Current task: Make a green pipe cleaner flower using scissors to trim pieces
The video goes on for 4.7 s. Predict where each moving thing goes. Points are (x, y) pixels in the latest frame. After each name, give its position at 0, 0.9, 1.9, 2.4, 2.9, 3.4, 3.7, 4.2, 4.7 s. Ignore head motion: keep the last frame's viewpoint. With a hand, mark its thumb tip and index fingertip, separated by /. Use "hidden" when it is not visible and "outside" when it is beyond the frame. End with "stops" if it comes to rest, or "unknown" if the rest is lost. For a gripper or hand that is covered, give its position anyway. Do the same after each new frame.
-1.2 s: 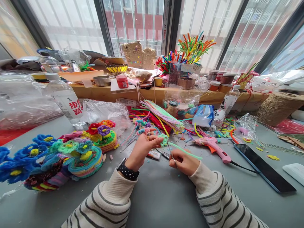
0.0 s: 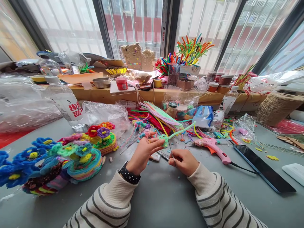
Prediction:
light green pipe cleaner flower: (166, 138) (165, 139) (155, 131) (153, 131) (163, 143) (165, 139) (165, 139) (164, 139) (160, 136)
small silver scissors: (171, 151) (170, 149) (166, 158) (160, 165) (162, 169) stops
short pink and blue pipe cleaner pieces: hidden hidden hidden hidden (146, 133) (151, 136) stops
left hand: (163, 140)/(157, 134) (163, 139)/(156, 132) (152, 131)/(146, 128) (151, 131)/(143, 128) (163, 137)/(156, 131) (171, 145)/(167, 144) (169, 143)/(168, 146) (167, 142)/(161, 141) (169, 146)/(161, 150)
right hand: (166, 160)/(174, 165) (166, 160)/(180, 164) (167, 165)/(172, 166) (165, 168)/(166, 169) (171, 151)/(166, 160) (166, 156)/(167, 160) (166, 156)/(165, 160) (165, 161)/(166, 167) (166, 162)/(167, 164)

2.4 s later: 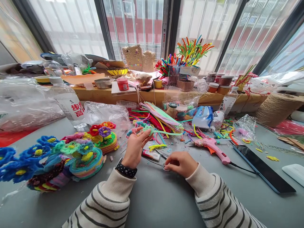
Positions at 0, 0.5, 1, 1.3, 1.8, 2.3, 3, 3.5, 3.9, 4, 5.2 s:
light green pipe cleaner flower: (153, 130) (163, 143) (164, 138) (165, 138) (163, 138) (160, 135) (157, 136) (165, 145) (170, 148) stops
short pink and blue pipe cleaner pieces: hidden (146, 132) (151, 135) (152, 135) (151, 136) (151, 136) (143, 132) (154, 138) (157, 139) (157, 139) (159, 143)
left hand: (151, 131)/(143, 128) (162, 136)/(156, 130) (170, 144)/(167, 144) (168, 143)/(168, 146) (166, 141)/(161, 140) (168, 145)/(160, 149) (157, 131)/(158, 132) (169, 143)/(162, 148) (171, 146)/(169, 150) stops
right hand: (165, 167)/(165, 168) (170, 150)/(166, 159) (165, 154)/(167, 159) (166, 155)/(165, 159) (164, 160)/(165, 165) (165, 161)/(166, 163) (165, 163)/(168, 162) (169, 151)/(170, 155) (171, 148)/(173, 151) (171, 149)/(172, 150) (175, 147)/(176, 144)

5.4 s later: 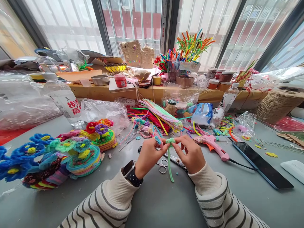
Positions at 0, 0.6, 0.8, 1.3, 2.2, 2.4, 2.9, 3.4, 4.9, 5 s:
short pink and blue pipe cleaner pieces: (158, 141) (158, 140) (158, 141) (158, 141) (156, 137) (156, 137) (151, 136) (149, 137) (152, 136) (152, 137)
left hand: (169, 145)/(170, 146) (170, 146)/(168, 149) (172, 147)/(169, 151) (173, 148)/(169, 151) (172, 144)/(173, 141) (170, 143)/(171, 144) (170, 145)/(163, 141) (171, 146)/(167, 147) (171, 148)/(162, 141) (170, 148)/(162, 140)
right hand: (175, 144)/(173, 142) (174, 145)/(172, 141) (174, 145)/(172, 140) (175, 145)/(171, 146) (173, 142)/(174, 142) (173, 143)/(173, 141) (171, 145)/(171, 145) (172, 146)/(170, 148) stops

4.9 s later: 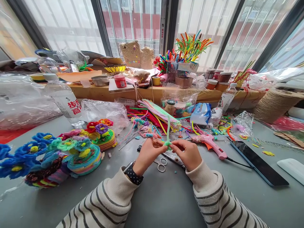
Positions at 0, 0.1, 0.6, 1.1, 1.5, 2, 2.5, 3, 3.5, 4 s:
left hand: (169, 148)/(161, 141) (169, 147)/(161, 140) (168, 146)/(161, 140) (169, 145)/(163, 139) (168, 146)/(164, 142) (167, 147)/(165, 143) (167, 143)/(160, 136) (168, 145)/(164, 138) (168, 145)/(163, 139) (165, 140)/(164, 139)
right hand: (171, 146)/(169, 146) (171, 146)/(169, 147) (171, 145)/(169, 142) (172, 145)/(170, 145) (171, 146)/(170, 145) (171, 146)/(170, 149) (173, 144)/(173, 141) (171, 143)/(171, 144) (172, 144)/(170, 148) (171, 145)/(171, 143)

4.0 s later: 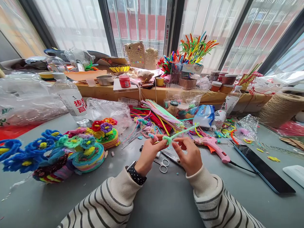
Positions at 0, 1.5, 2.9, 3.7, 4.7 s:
light green pipe cleaner flower: (169, 139) (174, 144) (168, 144) stops
short pink and blue pipe cleaner pieces: (153, 137) (159, 143) stops
left hand: (168, 141)/(166, 139) (172, 146)/(170, 147) (172, 147)/(170, 149) (171, 147)/(164, 150) (171, 148)/(166, 154)
right hand: (174, 145)/(174, 144) (173, 143)/(174, 147) (173, 146)/(171, 147) (176, 145)/(173, 147) (174, 146)/(174, 150)

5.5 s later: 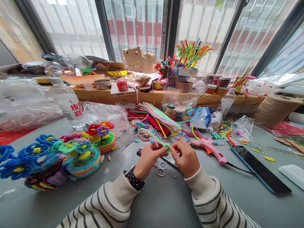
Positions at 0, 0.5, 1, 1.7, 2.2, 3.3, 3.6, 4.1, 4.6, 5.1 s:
left hand: (170, 147)/(170, 149) (169, 146)/(168, 148) (167, 145)/(165, 146) (167, 146)/(166, 144) (170, 150)/(168, 146) (166, 148)/(165, 151) (162, 143)/(163, 143) (164, 142)/(165, 142) (169, 149)/(169, 153) (170, 150)/(172, 152)
right hand: (172, 147)/(172, 152) (172, 145)/(170, 149) (169, 145)/(169, 152) (172, 142)/(172, 148) (173, 143)/(174, 147) (174, 147)/(175, 153) (173, 147)/(174, 152) (172, 150)/(167, 148) (174, 148)/(170, 145) (176, 149)/(171, 147)

